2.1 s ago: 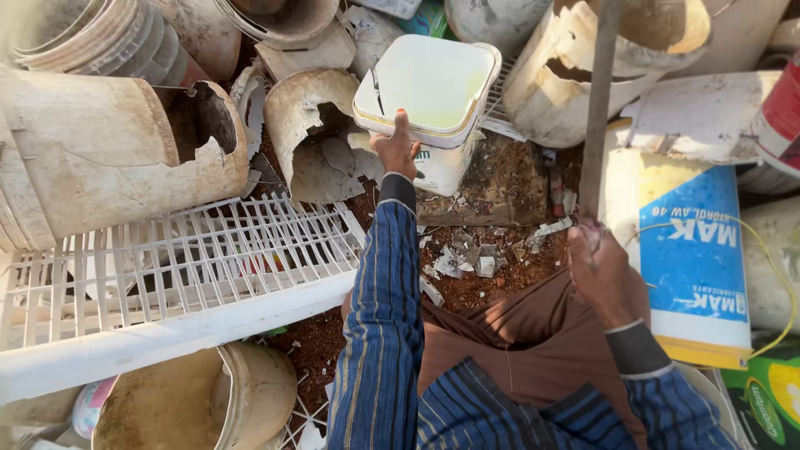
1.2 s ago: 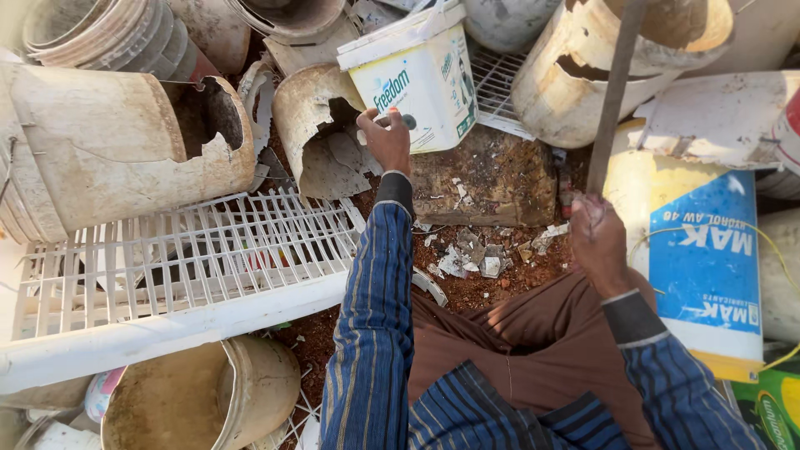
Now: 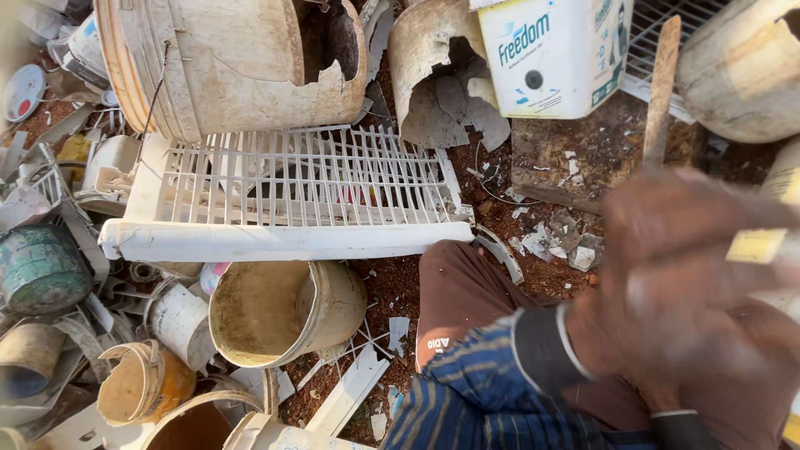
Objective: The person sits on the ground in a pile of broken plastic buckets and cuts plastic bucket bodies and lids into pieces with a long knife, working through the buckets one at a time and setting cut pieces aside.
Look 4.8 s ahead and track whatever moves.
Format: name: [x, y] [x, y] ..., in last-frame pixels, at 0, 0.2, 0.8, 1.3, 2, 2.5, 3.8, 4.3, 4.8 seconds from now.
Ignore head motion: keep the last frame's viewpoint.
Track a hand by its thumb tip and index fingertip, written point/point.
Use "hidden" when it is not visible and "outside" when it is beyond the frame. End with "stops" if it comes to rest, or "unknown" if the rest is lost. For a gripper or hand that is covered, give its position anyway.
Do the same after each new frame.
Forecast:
long rusty knife: [658, 131] [651, 195] [663, 177] [724, 121] [700, 99] [704, 99] [708, 110] [713, 147] outside
white square Freedom bucket: [552, 53] [562, 33] [573, 46] [606, 57] [603, 65] [605, 61] [607, 54] [605, 58] [598, 54]
left hand: outside [544, 5]/outside [575, 64]/[574, 18] [626, 67]/[669, 20] [638, 78]/[666, 25] [649, 57]/[676, 6] [649, 24]/outside [644, 38]/outside [631, 22]/outside
right hand: [640, 313]/[634, 331] [630, 323]/[623, 343] [635, 317]/[626, 326] [660, 267]/[665, 277] [646, 210]/[640, 230] [652, 201]/[647, 219] [656, 242]/[657, 252] [666, 240]/[668, 255] [748, 237]/[724, 240]

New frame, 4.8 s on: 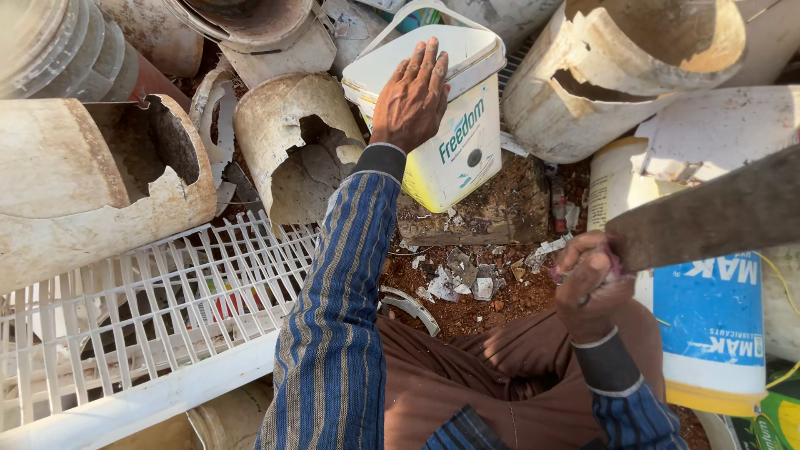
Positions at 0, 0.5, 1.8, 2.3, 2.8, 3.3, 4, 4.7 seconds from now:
long rusty knife: [706, 219] [591, 122] [482, 244] [490, 263] [498, 277] [505, 264] [476, 177] [482, 214]
white square Freedom bucket: [428, 115] [430, 114] [424, 134] [429, 140] [445, 162] [422, 134] [421, 108] [425, 109]
left hand: [444, 88]/[440, 56] [457, 110]/[446, 61] [390, 200]/[386, 150] [446, 229]/[441, 205] [457, 250]/[449, 240] [432, 172]/[409, 141] [442, 168]/[443, 125] [421, 112]/[428, 89]
right hand: [577, 253]/[563, 255] [571, 233]/[577, 232] [499, 303]/[503, 325] [499, 316]/[505, 330] [504, 330]/[507, 341] [533, 354]/[537, 366] [515, 276]/[525, 285] [498, 323]/[498, 334]

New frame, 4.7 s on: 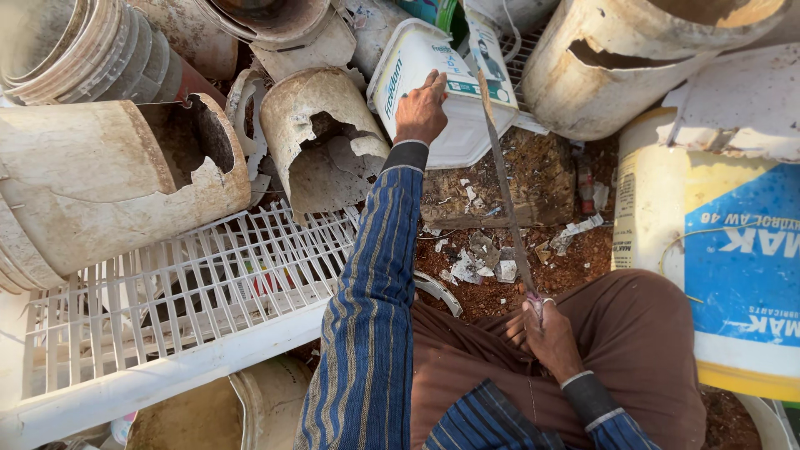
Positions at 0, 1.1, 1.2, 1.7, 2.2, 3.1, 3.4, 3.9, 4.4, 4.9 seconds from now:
long rusty knife: [505, 194] [525, 135] [618, 95] [572, 98] [545, 119] [524, 166] [519, 177] [568, 151] [536, 127] [528, 196]
left hand: [440, 94]/[446, 70] [427, 96]/[418, 81] [428, 92]/[427, 71] [446, 90]/[455, 56] [452, 89]/[463, 61] [449, 88]/[449, 62] [436, 96]/[438, 72] [441, 107]/[441, 73] [444, 85]/[440, 69] [438, 74]/[442, 75]
right hand: [523, 303]/[524, 314] [532, 273]/[535, 285] [590, 251]/[563, 245] [543, 232]/[543, 242] [527, 225]/[534, 237] [724, 263]/[675, 238] [526, 274]/[529, 289] [648, 235]/[666, 234] [594, 219]/[608, 236] [548, 303]/[554, 312]

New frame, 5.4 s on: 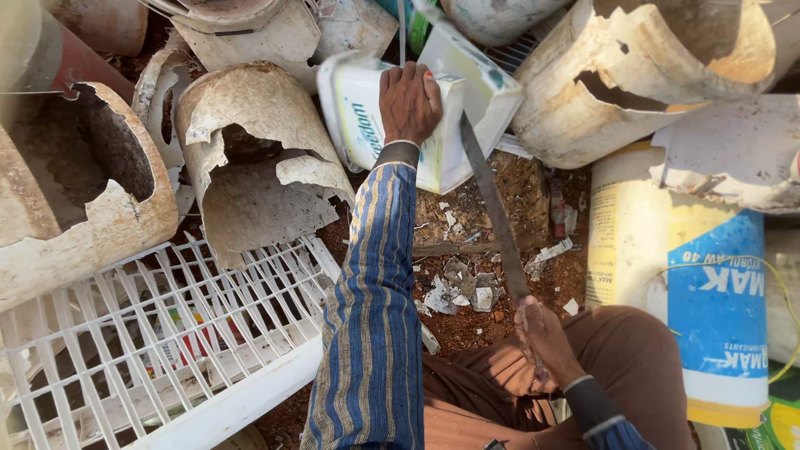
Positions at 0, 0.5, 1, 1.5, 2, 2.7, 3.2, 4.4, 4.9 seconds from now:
long rusty knife: [495, 212] [656, 307] [514, 231] [490, 252] [555, 274] [539, 331] [528, 297] [532, 197] outside
white square Freedom bucket: [419, 106] [418, 116] [416, 110] [411, 115] [415, 112] [484, 213] [478, 286] [455, 142] [459, 144]
left hand: [423, 75]/[423, 77] [409, 85]/[408, 90] [409, 98]/[400, 83] [409, 92]/[391, 74] [410, 178]/[399, 147] [391, 290]/[378, 264] [411, 255]/[408, 243] [435, 250]/[433, 223] [431, 249]/[435, 221]
right hand: [530, 299]/[522, 326] [541, 335]/[518, 339] [559, 361]/[545, 382] [510, 356]/[497, 378] [583, 378]/[562, 406] [556, 376]/[535, 399] [547, 367]/[527, 391] [562, 337]/[548, 349] outside/[793, 383]

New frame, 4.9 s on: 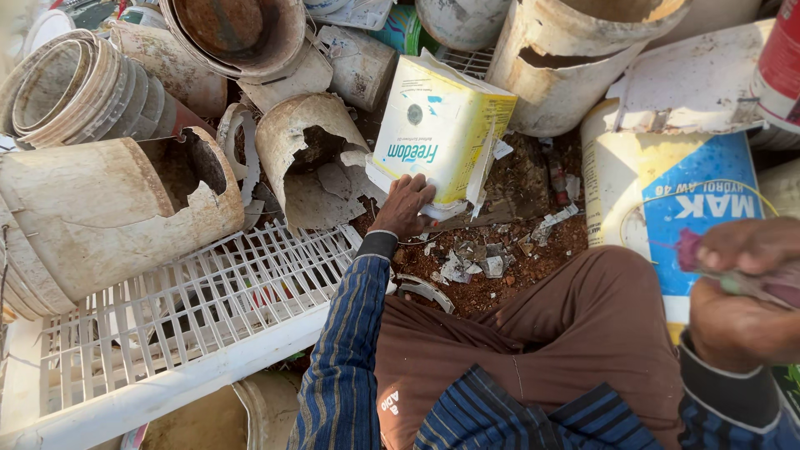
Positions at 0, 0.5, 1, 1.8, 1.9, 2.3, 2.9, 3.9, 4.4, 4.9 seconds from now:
long rusty knife: [744, 273] [491, 147] [491, 145] [535, 207] [532, 212] [534, 218] [533, 229] [524, 221] hidden hidden
white square Freedom bucket: [440, 131] [400, 152] [403, 156] [323, 147] [291, 171] [371, 182] [430, 172] [418, 155] [381, 216] hidden
left hand: [433, 225]/[430, 199] [426, 227]/[418, 210] [407, 239]/[411, 218] [271, 217]/[284, 200] [202, 261]/[220, 231] [297, 224]/[302, 199] [364, 210]/[366, 210] [405, 211]/[399, 197] [357, 276]/[343, 256] outside
right hand: [764, 301]/[695, 257] [528, 266]/[527, 281] [531, 247]/[534, 260] [557, 300]/[548, 319] [552, 302]/[544, 321] [554, 304]/[546, 323] [559, 310]/[550, 331] [557, 292]/[546, 315] [504, 241]/[498, 266] [470, 235]/[471, 257]

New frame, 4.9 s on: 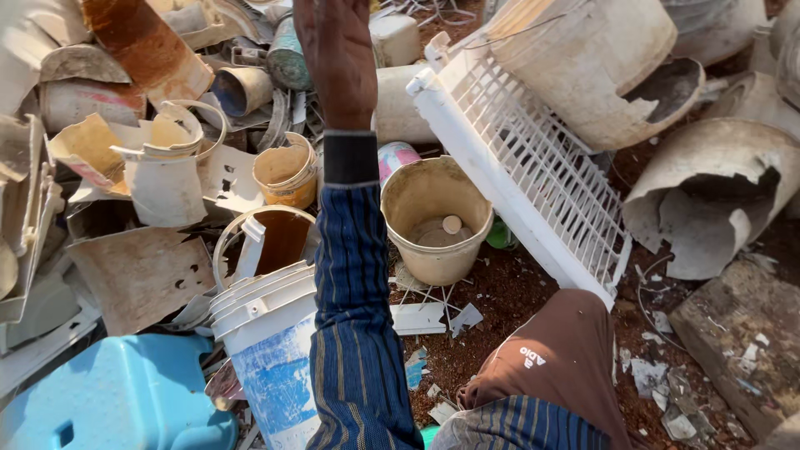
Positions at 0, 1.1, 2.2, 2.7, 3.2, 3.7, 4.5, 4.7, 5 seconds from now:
dirty broken round beige bucket: [710, 194] [726, 212] outside outside outside outside outside outside outside
left hand: [405, 50]/[401, 5] [649, 218]/[656, 185] [753, 307]/[776, 274] outside outside [775, 255]/[767, 247] [705, 271]/[709, 263] [699, 273]/[703, 268] [695, 286]/[674, 279]
right hand: [730, 438]/[695, 444] outside outside outside outside outside outside outside outside

